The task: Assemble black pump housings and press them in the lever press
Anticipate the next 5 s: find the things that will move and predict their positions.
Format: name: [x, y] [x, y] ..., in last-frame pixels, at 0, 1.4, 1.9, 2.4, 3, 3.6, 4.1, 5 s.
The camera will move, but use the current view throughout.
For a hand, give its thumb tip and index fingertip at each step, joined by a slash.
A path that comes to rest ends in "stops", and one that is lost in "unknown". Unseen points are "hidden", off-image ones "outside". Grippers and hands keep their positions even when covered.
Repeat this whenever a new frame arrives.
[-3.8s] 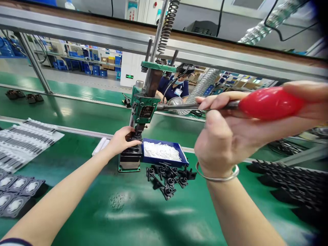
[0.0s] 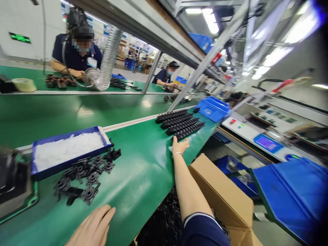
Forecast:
right hand: [179, 137]/[185, 137] outside unknown

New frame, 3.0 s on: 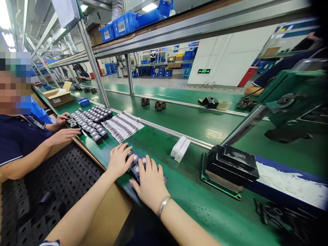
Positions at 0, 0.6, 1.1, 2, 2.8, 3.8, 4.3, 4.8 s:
group of six black housings with white impellers: [152, 174] [205, 209] [239, 231] [239, 231] [238, 229] [238, 229] [234, 228] [235, 228]
group of six black housings with white impellers: [131, 162] [169, 182] [184, 194] [174, 183] [174, 183] [179, 189] [172, 188] [176, 193]
left hand: [132, 154]/[132, 147] [196, 197]/[177, 172] [184, 213]/[190, 177] [215, 231]/[223, 201] outside/[234, 205] [209, 237]/[213, 181] [175, 204]/[181, 168] [191, 220]/[194, 182]
right hand: [132, 179]/[139, 159] [208, 232]/[198, 195] outside/[246, 213] outside/[244, 212] outside/[255, 207] outside/[245, 209] outside/[241, 209] outside/[241, 209]

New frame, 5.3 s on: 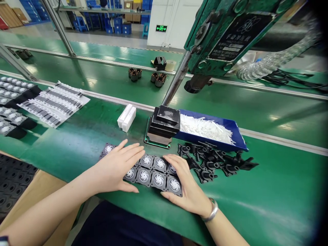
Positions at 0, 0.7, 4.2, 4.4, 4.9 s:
group of six black housings with white impellers: [159, 173] [162, 173] [162, 190] stops
bunch of small white strips: hidden hidden hidden [227, 127] [174, 174]
left hand: [134, 190]/[144, 154] [127, 187]/[134, 140] [102, 145]/[107, 134] unknown

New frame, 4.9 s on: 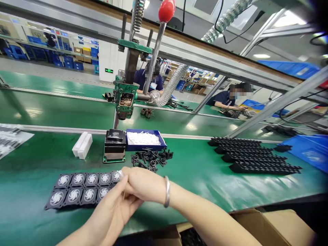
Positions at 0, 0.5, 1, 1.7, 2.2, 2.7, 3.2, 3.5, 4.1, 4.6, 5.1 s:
bunch of small white strips: [123, 176] [127, 170] [121, 166] [111, 172] [111, 204] [114, 222] [113, 220] [117, 219] [113, 216] [112, 220] [114, 214]
left hand: [129, 177]/[136, 169] [132, 174]/[133, 166] [126, 165]/[130, 159] [120, 169]/[122, 165] [116, 186]/[118, 193] [121, 206]/[125, 213] [123, 207]/[127, 216] [127, 215]/[131, 231] [120, 213]/[126, 233] [119, 211]/[126, 223] [121, 208]/[128, 224]
right hand: [121, 179]/[126, 182] [131, 177]/[129, 180] [127, 173]/[124, 171] [120, 183]/[115, 179] outside/[110, 183] outside/[110, 201] [121, 230]/[118, 194] [119, 213]/[122, 218] [118, 211]/[121, 217] [135, 169]/[133, 168] [135, 172]/[137, 165]

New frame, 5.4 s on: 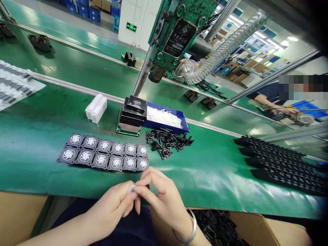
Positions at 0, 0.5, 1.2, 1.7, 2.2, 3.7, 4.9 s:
bunch of small white strips: [131, 189] [128, 183] [131, 186] [125, 184] [119, 180] [122, 184] [106, 179]
left hand: [138, 189]/[136, 211] [136, 183]/[138, 191] [136, 185]/[139, 199] [131, 184]/[131, 201] [125, 179]/[129, 191] [126, 184]/[126, 198] [111, 177]/[119, 187]
right hand: [134, 188]/[136, 190] [157, 158]/[155, 160] [146, 177]/[147, 166] [129, 183]/[131, 184] [140, 145]/[137, 144] [131, 160]/[131, 160] [119, 142]/[118, 143]

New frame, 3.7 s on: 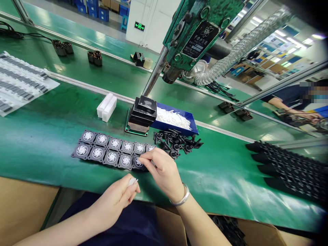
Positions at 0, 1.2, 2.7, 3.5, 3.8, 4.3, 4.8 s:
bunch of small white strips: [132, 182] [117, 176] [112, 176] [114, 177] [112, 176] [106, 174] [103, 174]
left hand: [137, 182]/[136, 195] [123, 174]/[129, 185] [117, 174]/[126, 184] [119, 175]/[126, 185] [116, 176]/[120, 191] [108, 173]/[117, 181] [106, 171]/[115, 182]
right hand: [142, 159]/[142, 159] [131, 141]/[130, 142] [133, 154]/[130, 154] [125, 158]/[132, 159] [113, 176]/[115, 172] [119, 136]/[118, 138] [110, 140]/[118, 137]

